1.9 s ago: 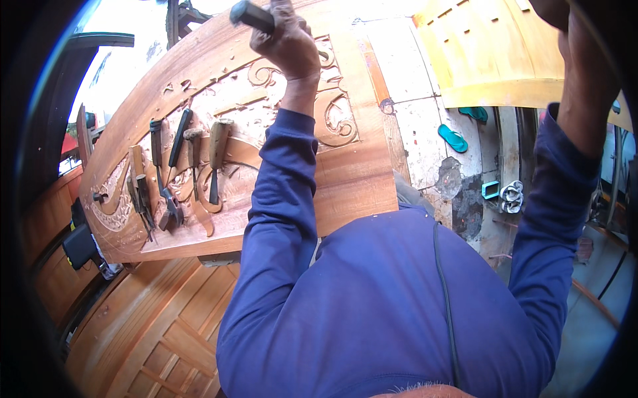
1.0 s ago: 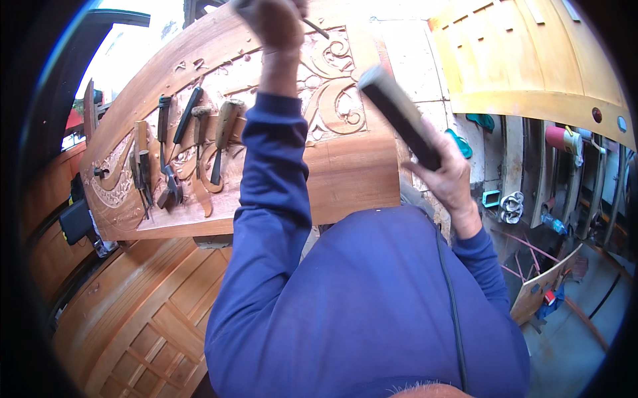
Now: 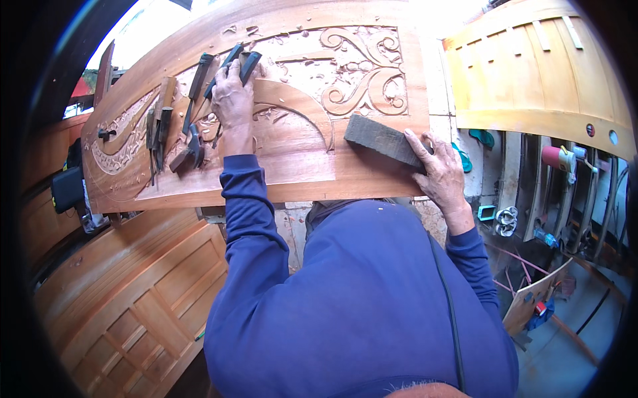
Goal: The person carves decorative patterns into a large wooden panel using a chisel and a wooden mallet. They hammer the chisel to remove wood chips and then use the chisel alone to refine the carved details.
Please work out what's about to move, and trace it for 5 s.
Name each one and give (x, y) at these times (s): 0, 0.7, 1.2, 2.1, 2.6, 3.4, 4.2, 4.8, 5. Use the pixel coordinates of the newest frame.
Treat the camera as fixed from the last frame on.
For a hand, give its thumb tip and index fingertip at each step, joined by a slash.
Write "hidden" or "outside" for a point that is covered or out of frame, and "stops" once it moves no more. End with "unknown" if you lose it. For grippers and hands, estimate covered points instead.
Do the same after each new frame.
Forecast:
dark wooden block mallet: (387, 142) (383, 146) (362, 146) (384, 119) (380, 138) (412, 167) (403, 177) (341, 191) (321, 197)
black-handled chisel with blue band: (247, 70) (211, 115) (246, 121) (171, 106) (196, 119) stops
wide flat chisel with thick wooden handle: (281, 91) (281, 91) (281, 91) (281, 91) (237, 76) (299, 76) (343, 119) (336, 123) (334, 122)
left hand: (252, 73)/(238, 61) (179, 102)/(205, 86) (221, 107)/(221, 110) (177, 100)/(171, 101) (242, 85)/(226, 76) (318, 86)/(301, 68) (351, 126)/(355, 122) (338, 125)/(350, 122) (334, 129)/(345, 123)
right hand: (417, 174)/(409, 135) (396, 179)/(416, 146) (362, 177)/(374, 130) (392, 159)/(389, 117) (398, 177)/(412, 134) (396, 203)/(400, 182) (369, 211)/(399, 185) (352, 208)/(378, 193) (360, 185)/(363, 169)

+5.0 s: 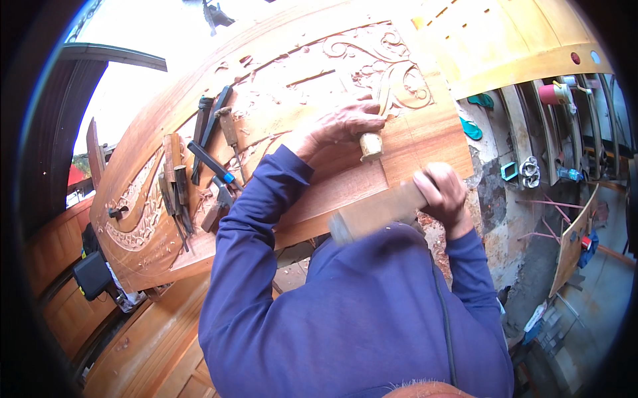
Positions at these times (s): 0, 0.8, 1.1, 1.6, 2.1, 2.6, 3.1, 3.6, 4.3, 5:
dark wooden block mallet: (384, 209) (367, 162) (367, 157) (365, 169) (362, 157) (382, 179) (379, 187) (369, 168) (363, 166) (493, 137)
wide flat chisel with thick wooden handle: (367, 131) (359, 116) (357, 109) (353, 106) (355, 104) (369, 132) (363, 128) (359, 117) (358, 116) (402, 142)
left hand: (366, 139)/(377, 129) (373, 133)/(377, 120) (375, 123)/(373, 112) (372, 113)/(368, 104) (364, 122)/(368, 109) (366, 143)/(373, 133) (359, 145)/(371, 133) (364, 138)/(372, 129) (362, 132)/(372, 122) (425, 149)/(416, 123)
right hand: (415, 185)/(419, 168) (405, 162)/(401, 140) (406, 156)/(402, 135) (399, 157)/(401, 135) (399, 150)/(399, 129) (406, 183)/(420, 157) (412, 182)/(418, 160) (413, 157)/(403, 141) (404, 156)/(397, 136) (473, 164)/(491, 141)

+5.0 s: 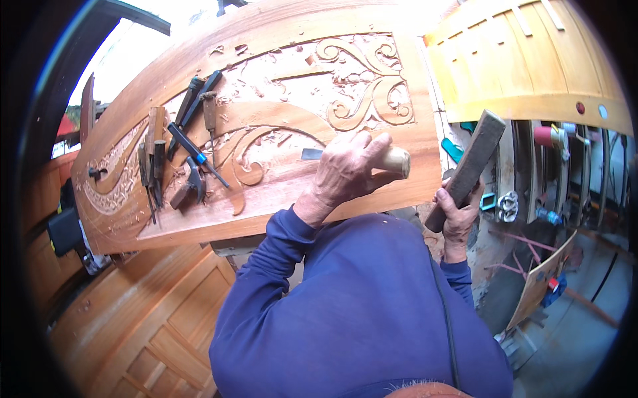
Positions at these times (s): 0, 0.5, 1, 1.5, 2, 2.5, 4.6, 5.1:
dark wooden block mallet: (469, 169) (485, 125) (455, 79) (412, 25) outside (288, 1) hidden hidden
wide flat chisel with thick wooden handle: (367, 158) (360, 146) (361, 147) (406, 134) (300, 120) (277, 121) (280, 109) (284, 114)
left hand: (393, 169)/(387, 141) (371, 143)/(365, 118) (365, 133)/(355, 120) (405, 124)/(389, 98) (261, 143)/(264, 128) (247, 163)/(254, 145) (240, 129)/(249, 130) (248, 125)/(245, 140)
right hand: (441, 192)/(466, 172) (481, 155)/(474, 141) (459, 111)/(453, 99) (431, 55)/(420, 47) (399, 20)/(377, 11) (261, 14)/(194, 6) unknown

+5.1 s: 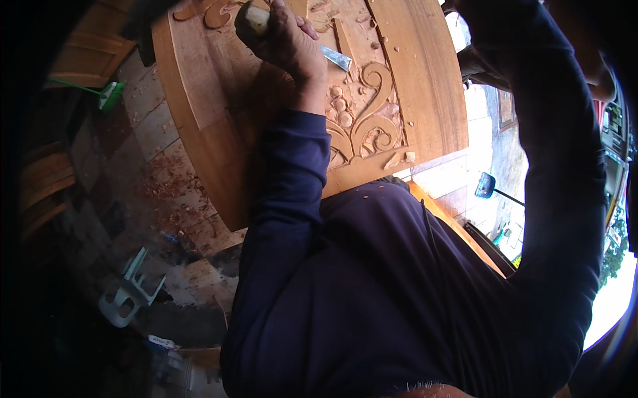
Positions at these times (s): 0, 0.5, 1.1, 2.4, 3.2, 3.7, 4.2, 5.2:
dark wooden block mallet: hidden hidden (227, 25) hidden hidden hidden (226, 32) (462, 85)
wide flat chisel with thick wooden handle: (295, 38) (299, 39) (307, 43) (295, 44) (311, 40) (297, 46) (316, 43) (215, 163)
left hand: (279, 1)/(260, 2) (273, 12)/(283, 25) (285, 7)/(268, 7) (267, 6)/(275, 19) (291, 5)/(304, 13) (271, 6)/(281, 18) (292, 4)/(265, 3) (209, 140)/(206, 133)

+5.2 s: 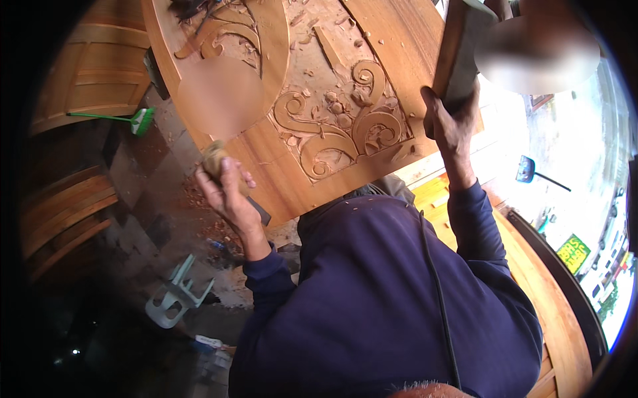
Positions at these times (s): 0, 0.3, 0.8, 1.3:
dark wooden block mallet: (457, 62) (470, 107) (494, 129) (438, 211)
wide flat chisel with thick wooden handle: (229, 179) (256, 127) (274, 140) (270, 145)
left hand: (220, 162)/(219, 154) (276, 116)/(248, 97) (295, 141)/(290, 118) (308, 146)/(310, 123)
right hand: (425, 90)/(459, 66) (424, 105)/(442, 102) (446, 109)/(467, 114) (400, 202)/(406, 202)

